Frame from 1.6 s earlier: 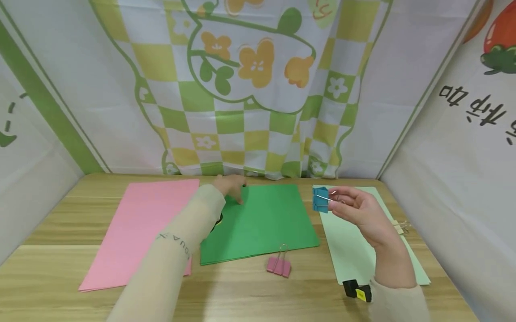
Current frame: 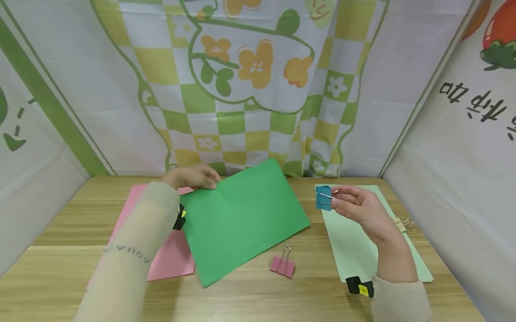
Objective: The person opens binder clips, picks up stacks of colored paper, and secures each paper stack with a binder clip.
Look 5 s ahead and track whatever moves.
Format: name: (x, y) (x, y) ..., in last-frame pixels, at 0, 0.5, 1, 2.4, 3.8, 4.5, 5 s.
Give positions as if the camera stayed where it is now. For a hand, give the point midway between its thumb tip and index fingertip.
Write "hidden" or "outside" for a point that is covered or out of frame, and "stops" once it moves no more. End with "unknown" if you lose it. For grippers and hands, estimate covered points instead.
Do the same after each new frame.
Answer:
dark green paper stack: (244, 220) (237, 208) (241, 196) (260, 195) (249, 184) (253, 188) (256, 190)
blue binder clip: (323, 198) (324, 198) (324, 197) (324, 196) (307, 199) (305, 199) (301, 199)
left hand: (212, 188) (202, 184) (199, 183) (209, 193) (195, 194) (198, 196) (202, 196)
right hand: (322, 195) (322, 196) (323, 196) (323, 195) (307, 200) (304, 199) (301, 199)

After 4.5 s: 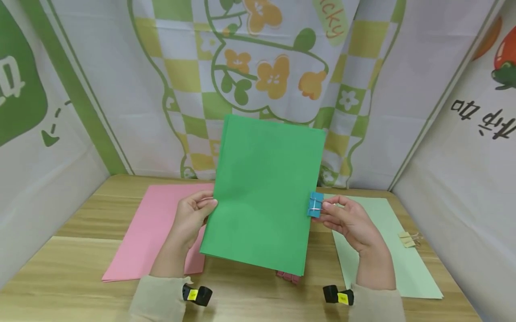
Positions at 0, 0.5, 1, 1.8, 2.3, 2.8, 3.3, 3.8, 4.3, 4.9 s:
dark green paper stack: (264, 192) (268, 194) (269, 193) (268, 199) (265, 198) (255, 190) (227, 192) (214, 212) (217, 221) (226, 221)
blue binder clip: (315, 205) (311, 205) (312, 202) (312, 201) (308, 199) (299, 190) (270, 192) (256, 212) (256, 223) (264, 224)
left hand: (212, 197) (216, 198) (218, 199) (218, 203) (214, 202) (209, 199) (183, 203) (170, 218) (174, 226) (182, 225)
right hand: (315, 205) (312, 204) (311, 200) (310, 195) (314, 193) (321, 196) (331, 202) (336, 212) (331, 220) (319, 226)

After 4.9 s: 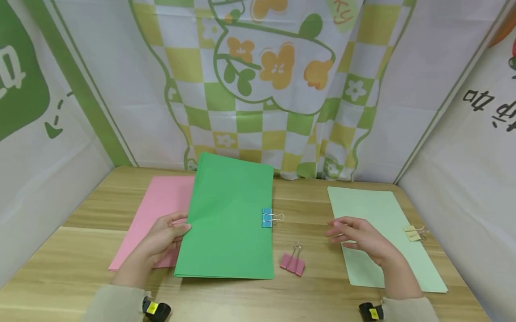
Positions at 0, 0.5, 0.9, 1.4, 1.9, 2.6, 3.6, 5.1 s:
dark green paper stack: (230, 215) (237, 217) (241, 221) (246, 227) (252, 228) (263, 224) (270, 225) (270, 225)
blue binder clip: (267, 217) (274, 219) (277, 221) (282, 225) (288, 225) (297, 221) (304, 219) (304, 219)
left hand: (186, 218) (194, 218) (198, 219) (206, 219) (212, 222) (224, 216) (221, 213) (201, 225)
right hand: (323, 220) (314, 226) (294, 224) (287, 221) (289, 221) (297, 215) (316, 210) (321, 240)

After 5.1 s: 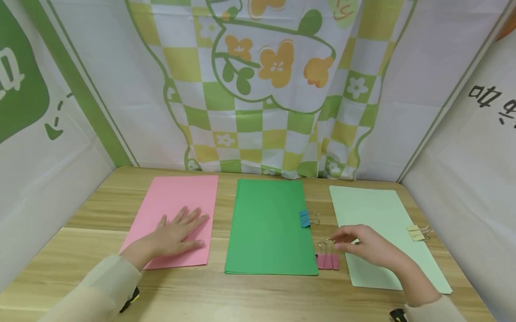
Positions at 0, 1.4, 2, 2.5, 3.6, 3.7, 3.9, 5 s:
pink binder clip: (327, 261) (335, 247) (331, 229) (331, 213) (326, 197) (326, 197) (325, 191) (329, 187)
right hand: (322, 241) (333, 237) (334, 218) (335, 206) (332, 193) (332, 192) (330, 188) (335, 186)

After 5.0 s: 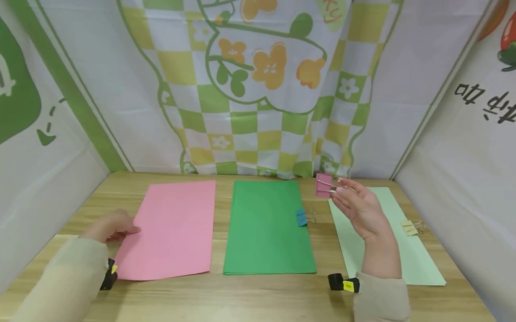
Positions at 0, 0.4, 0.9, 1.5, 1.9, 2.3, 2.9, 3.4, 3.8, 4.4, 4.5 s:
pink binder clip: (324, 185) (323, 186) (325, 188) (328, 185) (327, 184) (327, 183) (317, 187) (313, 191) (315, 189) (309, 191) (307, 191)
pink paper stack: (172, 228) (174, 223) (177, 214) (191, 204) (201, 197) (215, 196) (236, 197) (250, 198) stops
left hand: (132, 227) (136, 224) (140, 216) unknown
right hand: (329, 184) (328, 186) (330, 186) (331, 185) (327, 184) (327, 181) (315, 186) (313, 185) (316, 183) (311, 183) (310, 183)

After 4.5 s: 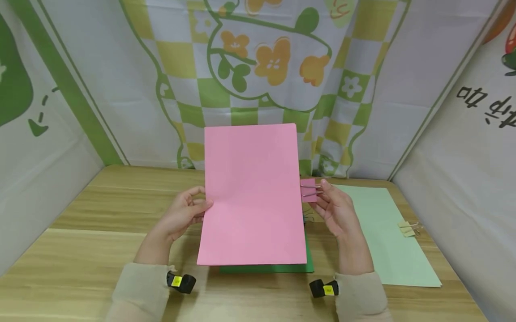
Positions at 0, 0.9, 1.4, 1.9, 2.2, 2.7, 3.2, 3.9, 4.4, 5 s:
pink binder clip: (308, 191) (298, 192) (295, 193) (282, 199) (270, 199) (244, 201) (224, 201) (212, 202) (207, 210) (208, 215)
pink paper stack: (252, 193) (254, 193) (251, 192) (238, 196) (225, 195) (200, 200) (178, 201) (170, 203) (167, 213) (170, 221)
left hand: (208, 199) (210, 200) (207, 200) (192, 202) (180, 202) (154, 206) (133, 205) (131, 202) (127, 208) (131, 213)
right hand: (311, 182) (299, 183) (296, 187) (284, 194) (272, 194) (248, 197) (230, 196) (221, 195) (212, 207) (209, 209)

